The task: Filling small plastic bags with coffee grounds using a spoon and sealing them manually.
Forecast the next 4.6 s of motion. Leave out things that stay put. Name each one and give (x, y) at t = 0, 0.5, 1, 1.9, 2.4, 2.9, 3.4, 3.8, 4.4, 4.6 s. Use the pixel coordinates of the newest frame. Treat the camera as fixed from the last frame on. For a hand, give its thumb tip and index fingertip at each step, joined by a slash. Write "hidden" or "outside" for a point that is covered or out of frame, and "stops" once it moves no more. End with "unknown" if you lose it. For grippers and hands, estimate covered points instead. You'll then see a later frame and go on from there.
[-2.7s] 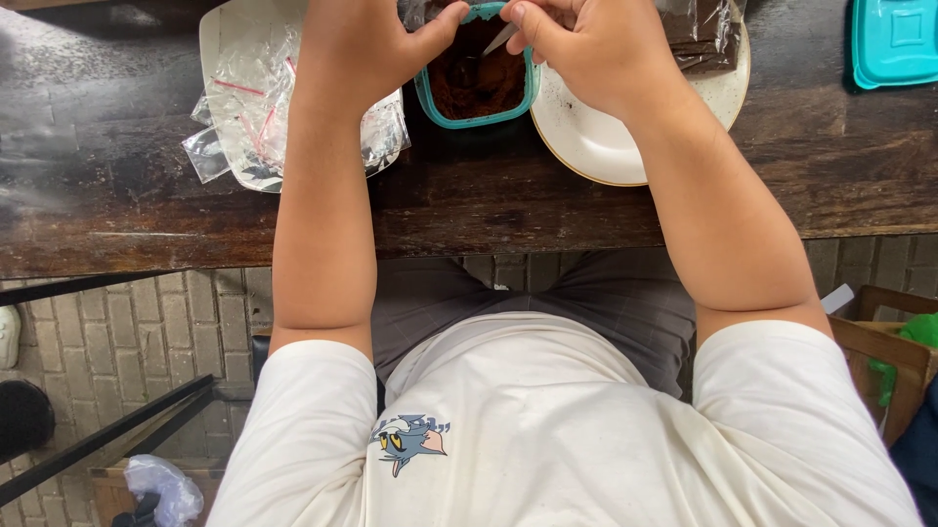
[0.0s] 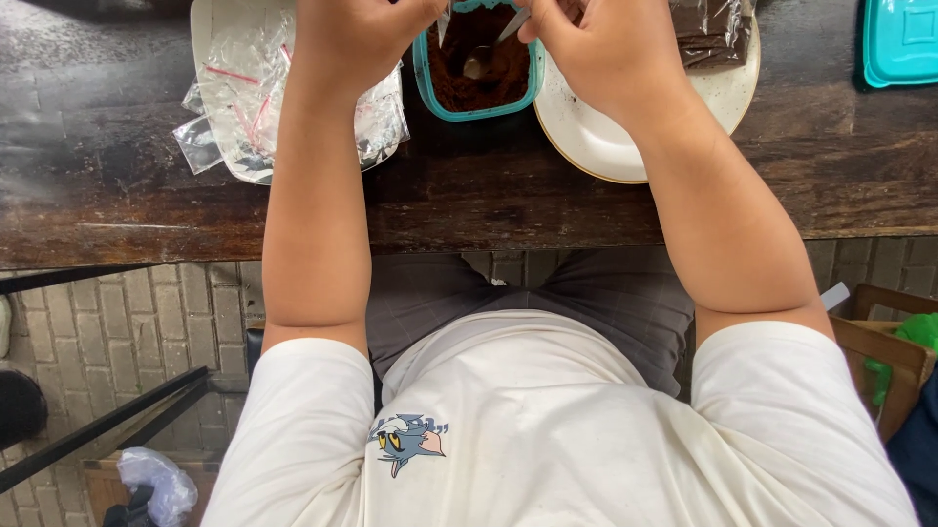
small metal spoon: (509, 31) (515, 32) outside outside outside (528, 34) hidden hidden hidden (532, 23)
small zip bag with coffee grounds: hidden hidden outside outside outside outside (484, 10) (486, 30) (497, 14) outside
right hand: outside/(522, 22) outside/(529, 14) outside outside outside (550, 1)/(551, 1) (519, 8)/outside (513, 6)/outside outside/(528, 25) outside

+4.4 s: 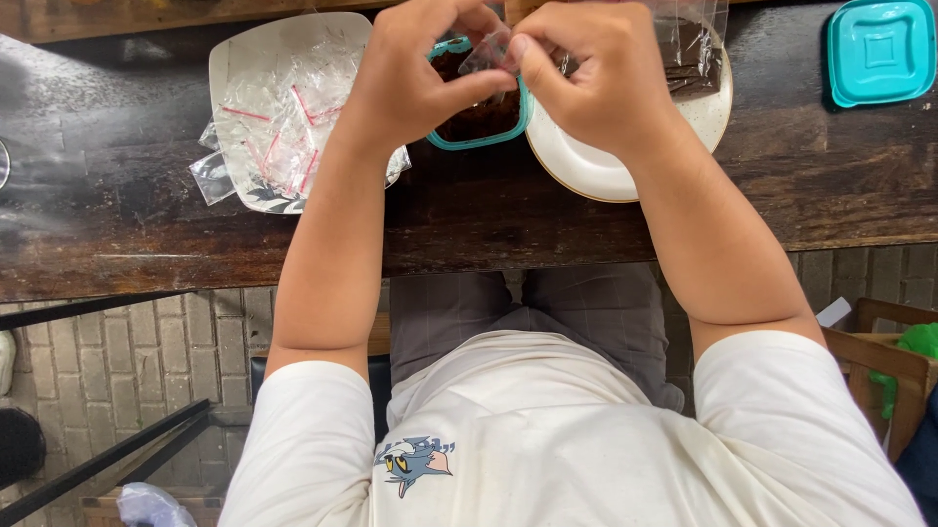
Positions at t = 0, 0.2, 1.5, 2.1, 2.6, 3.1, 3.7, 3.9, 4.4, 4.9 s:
small zip bag with coffee grounds: (491, 59) (507, 42) (514, 38) (511, 40) (508, 41) (487, 17) (509, 37) (506, 42) (497, 34) (505, 45)
left hand: (520, 77)/(496, 37) (483, 48)/(491, 10) (529, 58)/(522, 44) (520, 50)/(529, 41) (498, 18)/(501, 19) outside (510, 28)/(510, 18) (505, 28)/(512, 21) (482, 10)/(489, 10) (504, 26)/(501, 26)
right hand: (520, 38)/(519, 67) (558, 7)/(533, 42) (553, 15)/(543, 30) (546, 18)/(542, 32) (527, 28)/(523, 32) (556, 4)/(567, 32) (514, 21)/(522, 32) (513, 29)/(521, 36) (560, 9)/(602, 55) (510, 27)/(516, 30)

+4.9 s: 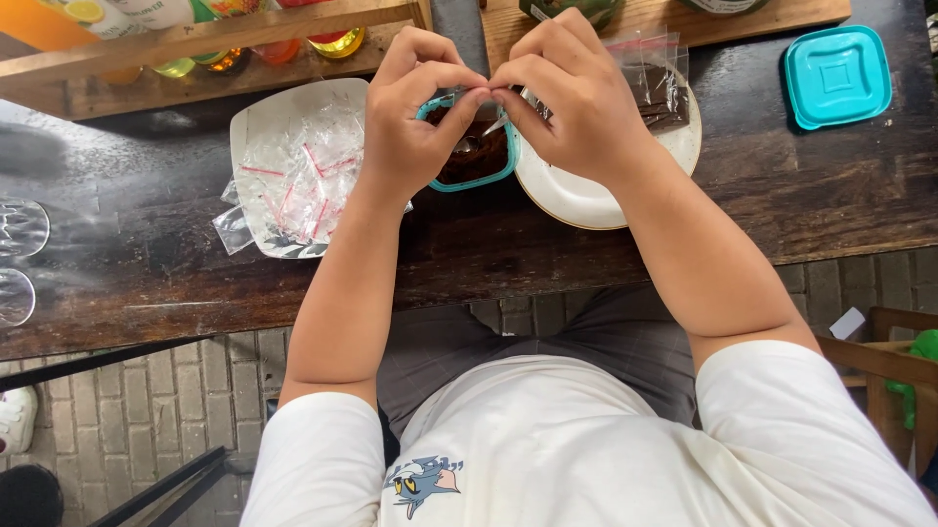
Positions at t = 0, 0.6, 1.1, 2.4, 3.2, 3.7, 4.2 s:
small zip bag with coffee grounds: (488, 100) (489, 98) (481, 96) (497, 79) (486, 93) (472, 81) (462, 76)
left hand: (486, 84)/(483, 84) (474, 79)/(475, 79) (469, 84)/(457, 69) (510, 111)/(496, 73) (482, 83)/(494, 85) (480, 88)/(461, 45) (458, 64)/(460, 64)
right hand: (491, 84)/(497, 86) (501, 80)/(503, 85) (509, 77)/(512, 84) (497, 80)/(502, 87) (496, 80)/(513, 88) (503, 76)/(513, 81) (529, 57)/(534, 70)

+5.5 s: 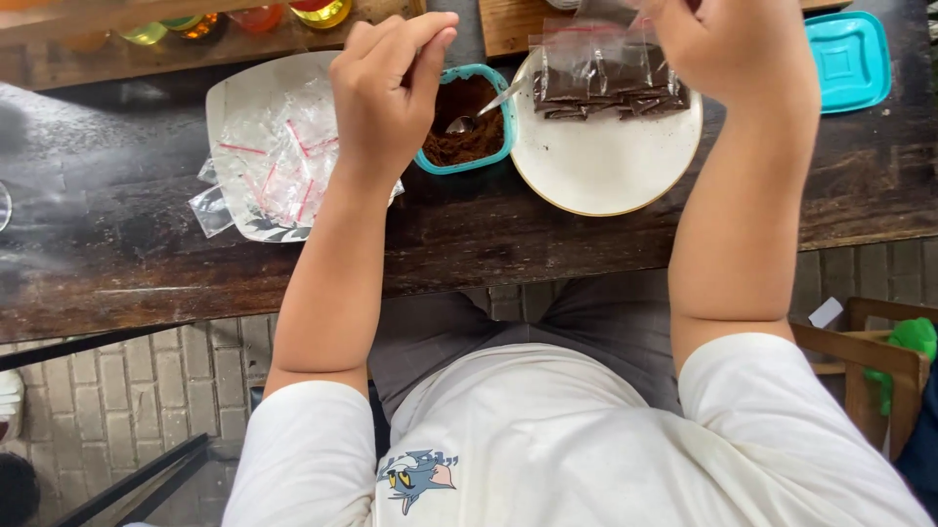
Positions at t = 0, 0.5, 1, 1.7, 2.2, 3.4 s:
small zip bag with coffee grounds: (613, 22) (602, 43) (592, 63) hidden hidden hidden
left hand: (442, 31)/(455, 23) (439, 47)/(470, 41) (453, 51)/(479, 50) (373, 60)/(423, 33) (308, 122)/(327, 92) (320, 138)/(322, 133)

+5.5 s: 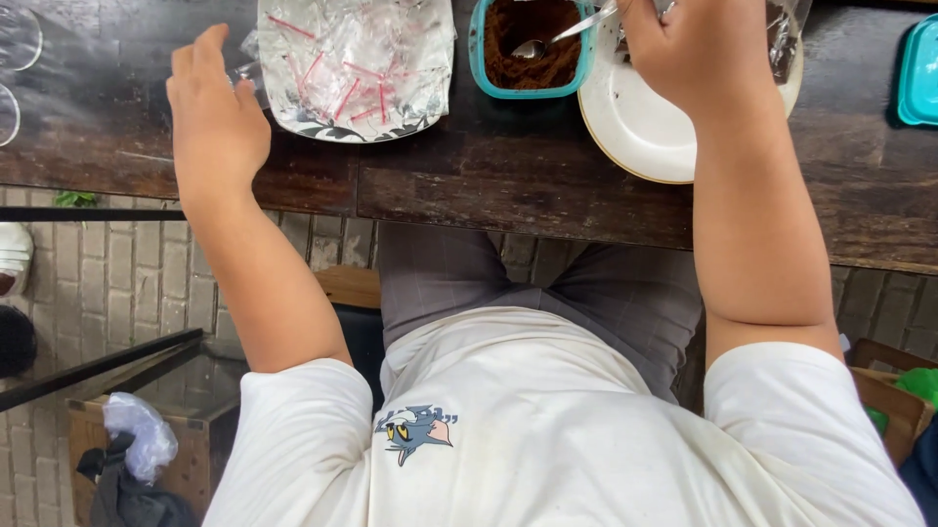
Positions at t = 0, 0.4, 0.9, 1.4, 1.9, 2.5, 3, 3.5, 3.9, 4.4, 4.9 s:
empty clear zip bag with red strip: (251, 82) (250, 71) (265, 69) (268, 46) (277, 36) stops
left hand: (237, 85)/(222, 31) (257, 96)/(253, 62) (266, 85)/(264, 79) (264, 58)/(258, 61) (523, 77)/outside (550, 49)/outside (573, 24)/outside outside (606, 2)/outside outside (603, 3)/outside

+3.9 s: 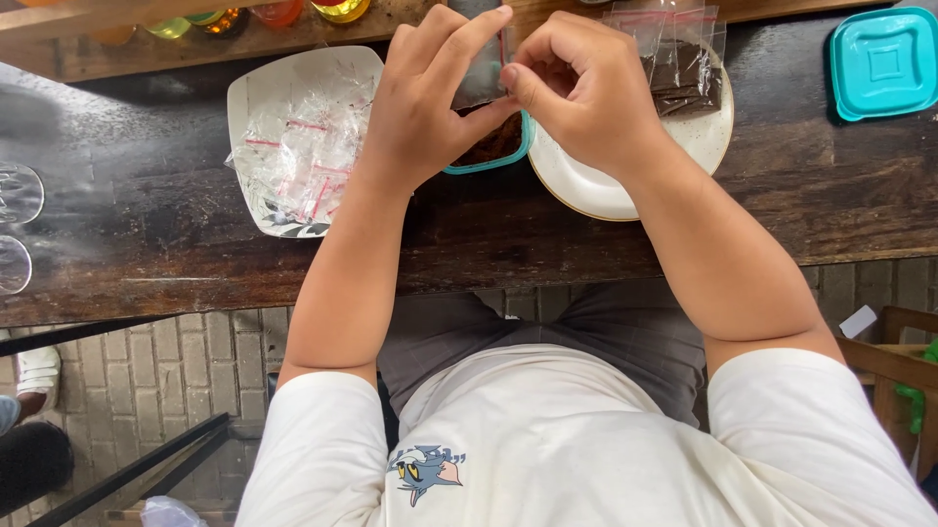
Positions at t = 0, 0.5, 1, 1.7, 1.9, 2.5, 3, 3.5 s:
left hand: (527, 83)/(507, 17) (523, 76)/(504, 24) (524, 84)/(503, 22) (487, 51)/(488, 59) (493, 54)/(492, 68) (488, 53)/(486, 68) (528, 83)/(503, 11) (519, 67)/(499, 30)
right hand: (504, 68)/(526, 83) (508, 69)/(523, 80) (504, 72)/(514, 71) (512, 68)/(510, 56) (509, 72)/(518, 65) (509, 66)/(506, 63) (512, 62)/(518, 92) (507, 69)/(496, 79)

